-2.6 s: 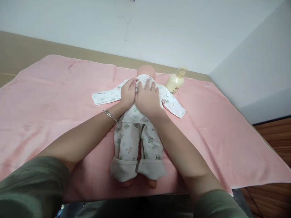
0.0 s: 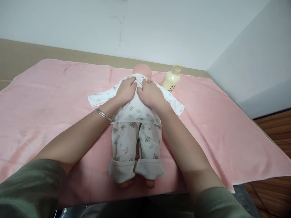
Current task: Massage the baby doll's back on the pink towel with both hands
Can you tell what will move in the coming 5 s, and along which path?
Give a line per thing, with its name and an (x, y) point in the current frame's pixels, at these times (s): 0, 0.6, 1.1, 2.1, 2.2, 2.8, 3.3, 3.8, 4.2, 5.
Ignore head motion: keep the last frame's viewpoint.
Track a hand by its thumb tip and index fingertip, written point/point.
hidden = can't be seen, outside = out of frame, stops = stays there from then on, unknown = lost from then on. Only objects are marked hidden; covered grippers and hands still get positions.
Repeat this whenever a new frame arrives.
right hand: (139, 86)/(143, 80) (143, 87)/(142, 90) (143, 82)/(145, 83) (143, 82)/(145, 86) (144, 84)/(145, 91) (145, 83)/(145, 88) (143, 84)/(143, 85) (144, 89)/(142, 95) (147, 83)/(144, 84) (143, 84)/(142, 81)

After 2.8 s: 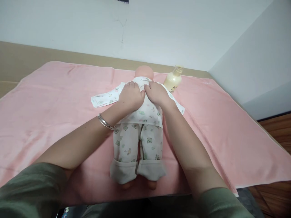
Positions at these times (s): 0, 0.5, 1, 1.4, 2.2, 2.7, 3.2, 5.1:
left hand: (143, 89)/(138, 86) (140, 86)/(135, 91) (139, 82)/(134, 87) (142, 90)/(140, 88) (139, 85)/(139, 79) (140, 88)/(139, 82) (137, 83)/(142, 85) (141, 90)/(144, 91)
right hand: (146, 84)/(146, 89) (144, 86)/(144, 86) (145, 91)/(144, 96) (148, 84)/(146, 85) (145, 85)/(144, 83) (145, 85)/(144, 83) (146, 90)/(145, 94) (146, 84)/(145, 84)

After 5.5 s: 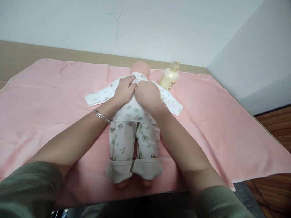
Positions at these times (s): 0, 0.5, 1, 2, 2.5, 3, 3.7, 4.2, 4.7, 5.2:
right hand: (141, 89)/(137, 93) (140, 81)/(142, 79) (140, 81)/(141, 78) (143, 79)/(141, 82) (139, 82)/(138, 80) (138, 84)/(135, 82) (140, 81)/(138, 81) (141, 80)/(137, 75) (142, 78)/(138, 73) (143, 70)/(139, 60)

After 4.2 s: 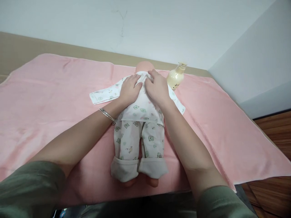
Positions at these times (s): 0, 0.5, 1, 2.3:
right hand: (147, 80)/(143, 76) (148, 79)/(144, 73) (151, 71)/(147, 60) (145, 78)/(142, 71)

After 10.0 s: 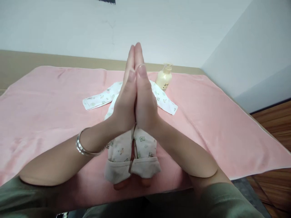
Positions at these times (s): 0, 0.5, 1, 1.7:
baby doll in white patterned pajamas: (133, 133) (133, 114) stops
left hand: (129, 67)/(140, 56) (131, 83)/(133, 78) (124, 80)/(130, 81) (123, 83)/(130, 81)
right hand: (114, 68)/(119, 57) (131, 83)/(129, 79) (127, 95)/(125, 85) (129, 94)/(125, 84)

